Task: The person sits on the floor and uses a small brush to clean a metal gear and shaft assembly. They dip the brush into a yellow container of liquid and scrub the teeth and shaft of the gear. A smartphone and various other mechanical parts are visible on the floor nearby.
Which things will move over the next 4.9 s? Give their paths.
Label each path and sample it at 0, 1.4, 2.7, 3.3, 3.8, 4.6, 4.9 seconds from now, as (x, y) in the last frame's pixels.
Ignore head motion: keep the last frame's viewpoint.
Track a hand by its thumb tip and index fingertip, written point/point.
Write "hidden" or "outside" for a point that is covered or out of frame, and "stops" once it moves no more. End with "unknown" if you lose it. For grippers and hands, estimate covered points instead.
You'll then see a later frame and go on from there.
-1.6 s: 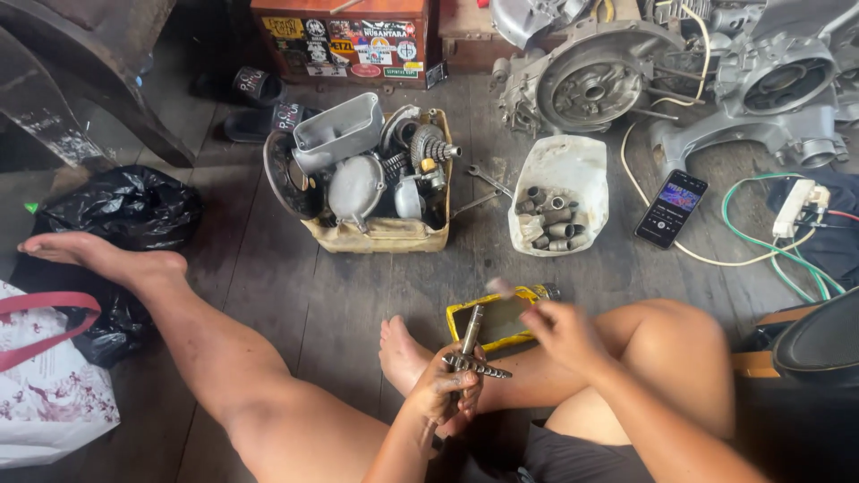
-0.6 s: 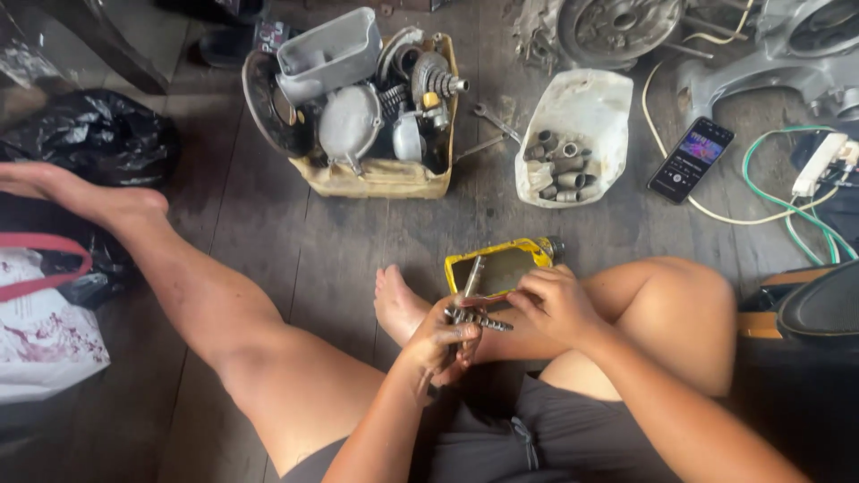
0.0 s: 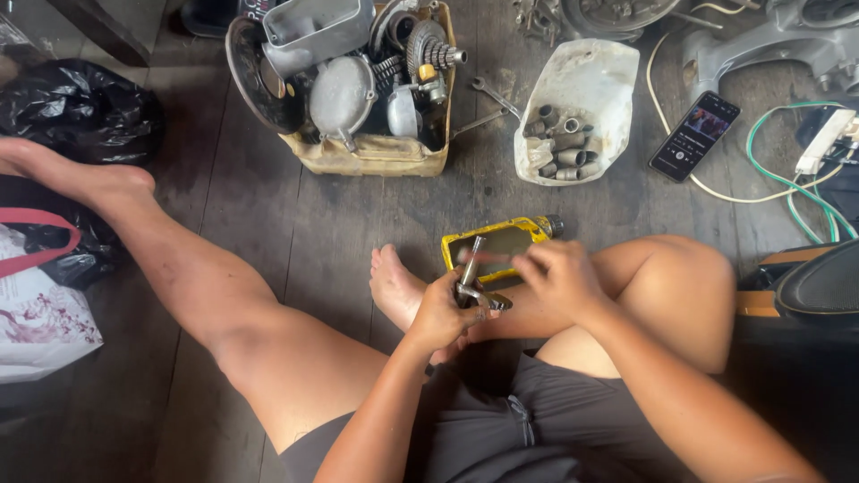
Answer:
red toothbrush: (507, 259) (509, 284) (495, 269) (522, 234) (501, 270) (500, 279) (507, 272)
right hand: (513, 259)/(530, 273) (506, 280)/(528, 290) (506, 270)/(524, 288) (525, 252)/(543, 269) (507, 277)/(517, 280) (510, 286)/(519, 285) (517, 272)/(529, 276)

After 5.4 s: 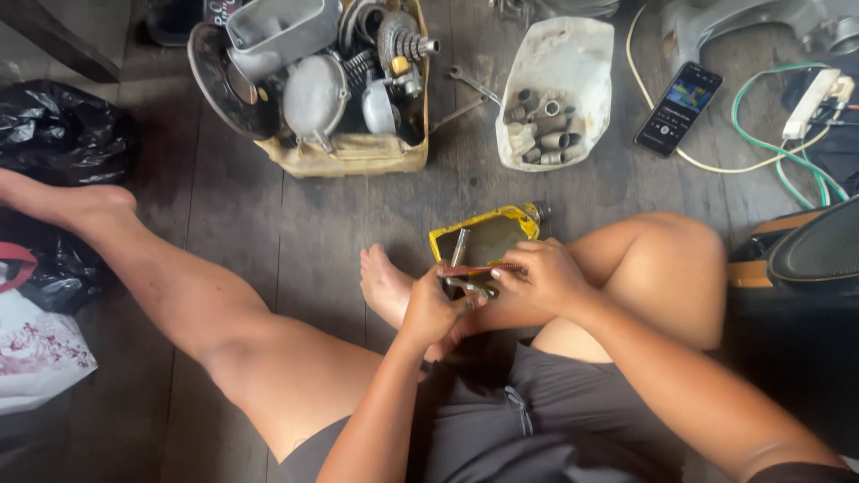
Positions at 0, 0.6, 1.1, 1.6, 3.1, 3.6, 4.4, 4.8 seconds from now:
metal sector gear with shaft: (458, 278) (454, 280) (456, 276) (459, 274) (463, 279) (456, 281) (448, 284) (434, 284)
red toothbrush: (487, 270) (496, 245) (497, 241) (506, 237) (490, 246) (488, 264) (496, 266) (485, 273)
left hand: (489, 298)/(469, 276) (483, 297)/(464, 277) (488, 297)/(465, 277) (472, 296)/(451, 274) (472, 305)/(454, 282) (478, 297)/(457, 276) (475, 307)/(458, 279) (386, 274)/(451, 260)
right hand: (496, 275)/(510, 276) (505, 252)/(519, 261) (506, 247)/(522, 255) (512, 247)/(528, 254) (498, 258)/(507, 258) (495, 273)/(504, 275) (509, 270)/(520, 275) (495, 280)/(506, 288)

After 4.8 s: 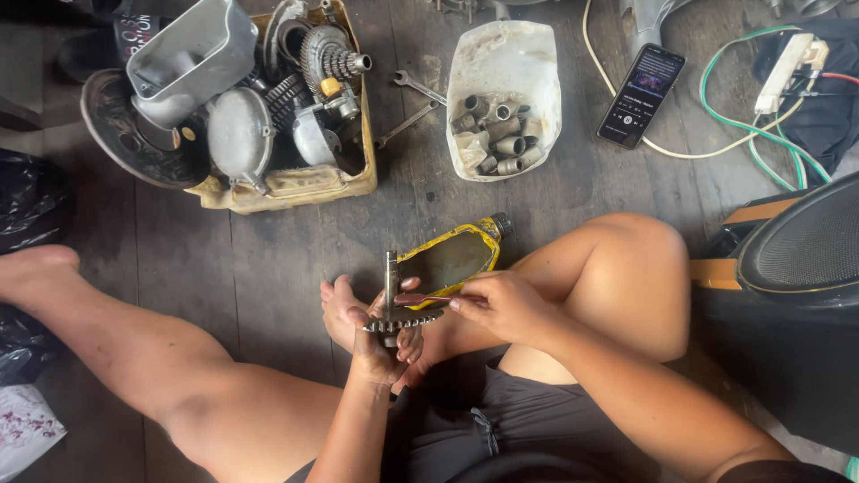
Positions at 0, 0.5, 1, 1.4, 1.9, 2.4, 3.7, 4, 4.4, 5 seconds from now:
metal sector gear with shaft: (393, 314) (404, 314) (412, 310) stops
red toothbrush: (444, 299) (443, 313) (452, 314) (454, 317) (453, 314) (446, 310) (452, 321) (452, 321) (452, 319) (458, 314)
left hand: (339, 312)/(412, 282) (380, 304)/(423, 300) (396, 303)/(422, 302) (401, 302)/(425, 304) (398, 300)/(424, 302) (386, 296)/(420, 299) (397, 304)/(421, 309) (397, 305)/(421, 310) (397, 305)/(417, 304) (396, 302)/(428, 304)
right hand: (454, 307)/(468, 312) (463, 310)/(468, 299) (682, 93)/(698, 66) (683, 94)/(699, 54) (684, 117)/(700, 91) (660, 120)/(674, 93) (657, 124)/(674, 95) (658, 128)/(675, 99) (659, 124)/(681, 99) (716, 74)/(718, 65)

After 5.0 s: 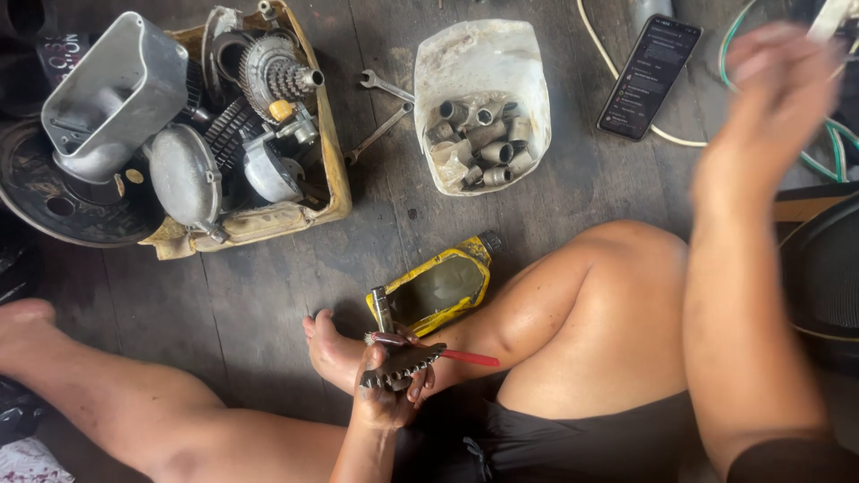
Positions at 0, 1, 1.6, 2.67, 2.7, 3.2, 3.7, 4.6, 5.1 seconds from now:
metal sector gear with shaft: (393, 356) (389, 391) (415, 385) (426, 395) (427, 393) (430, 388) (437, 384) (444, 389) (450, 386)
red toothbrush: (443, 353) (432, 367) (459, 360) (482, 348) (474, 363) (471, 367) (479, 367) (493, 344) (496, 358)
left hand: (372, 350)/(410, 342) (380, 398)/(405, 369) (404, 389)/(431, 372) (407, 390)/(444, 363) (408, 389)/(445, 362) (408, 389)/(446, 367) (409, 385)/(452, 349) (418, 390)/(461, 346) (428, 386)/(471, 353)
right hand: (758, 58)/(760, 45) (463, 369)/(452, 361) (488, 365)/(477, 351) (504, 366)/(494, 353) (506, 362)/(496, 350) (497, 375)/(487, 361) (503, 377)/(493, 361) (521, 355)/(511, 341) (521, 363)/(511, 347)

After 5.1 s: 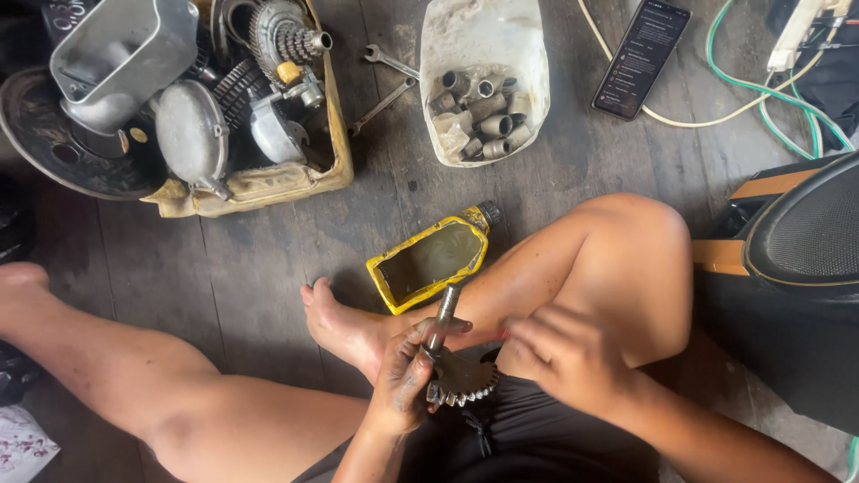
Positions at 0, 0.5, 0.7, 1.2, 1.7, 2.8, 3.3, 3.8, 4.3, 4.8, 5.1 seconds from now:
metal sector gear with shaft: (446, 361) (457, 364) (460, 362) (460, 360) (473, 351) (470, 343) (465, 345) (462, 345) stops
red toothbrush: (491, 337) (495, 348) (502, 344) (501, 348) (514, 332) (527, 301) (523, 299) (519, 301) (522, 302) (507, 328) (499, 343)
left hand: (425, 358)/(466, 332) (444, 367)/(467, 329) (452, 366)/(473, 327) (453, 360)/(475, 322) (466, 353)/(488, 319) (464, 344)/(484, 312) (457, 342)/(479, 313) (453, 343)/(474, 313) (451, 345)/(473, 314) stops
right hand: (515, 342)/(506, 326) (523, 348)/(513, 334) (529, 347)/(519, 329) (529, 348)/(514, 336) (541, 336)/(532, 323) (547, 311)/(543, 294) (546, 312)/(540, 294) (542, 312)/(537, 295) (545, 314)/(538, 295) (535, 334)/(526, 318) (525, 352)/(513, 333)

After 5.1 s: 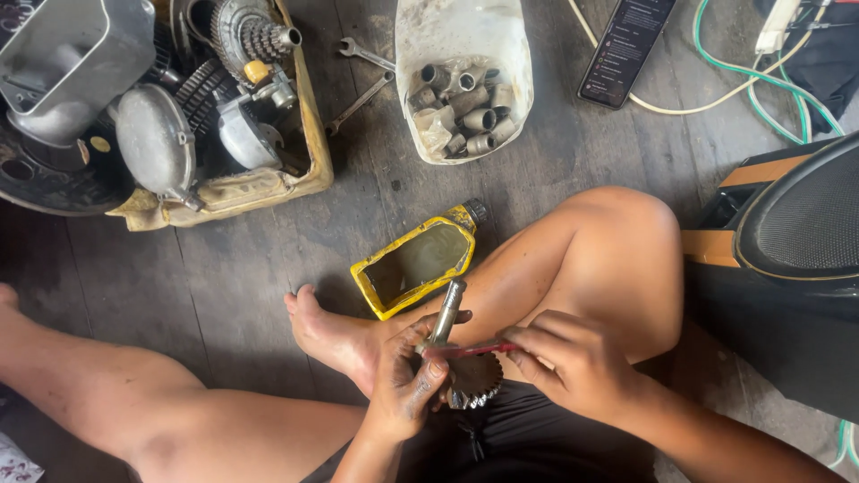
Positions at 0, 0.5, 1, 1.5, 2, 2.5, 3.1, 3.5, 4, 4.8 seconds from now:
metal sector gear with shaft: (451, 357) (441, 355) (437, 358) (434, 358) (430, 357) (430, 357) (432, 354) (428, 354) (435, 342) (381, 351)
red toothbrush: (493, 347) (489, 336) (488, 330) (499, 308) (491, 306) (493, 311) (473, 341) (473, 339) (473, 337) (432, 330)
left hand: (445, 361)/(462, 318) (442, 363)/(450, 322) (438, 361)/(446, 324) (438, 364)/(446, 323) (434, 363)/(439, 320) (434, 362)/(440, 320) (432, 365)/(439, 348) (431, 360)/(437, 323) (438, 347)/(443, 308) (396, 376)/(385, 358)
right hand: (520, 356)/(506, 338) (512, 342)/(506, 331) (511, 337)/(505, 324) (517, 315)/(515, 310) (513, 315)/(510, 308) (511, 323)/(510, 315) (494, 343)/(492, 336) (492, 343)/(490, 335) (498, 346)/(490, 334) (458, 349)/(452, 339)

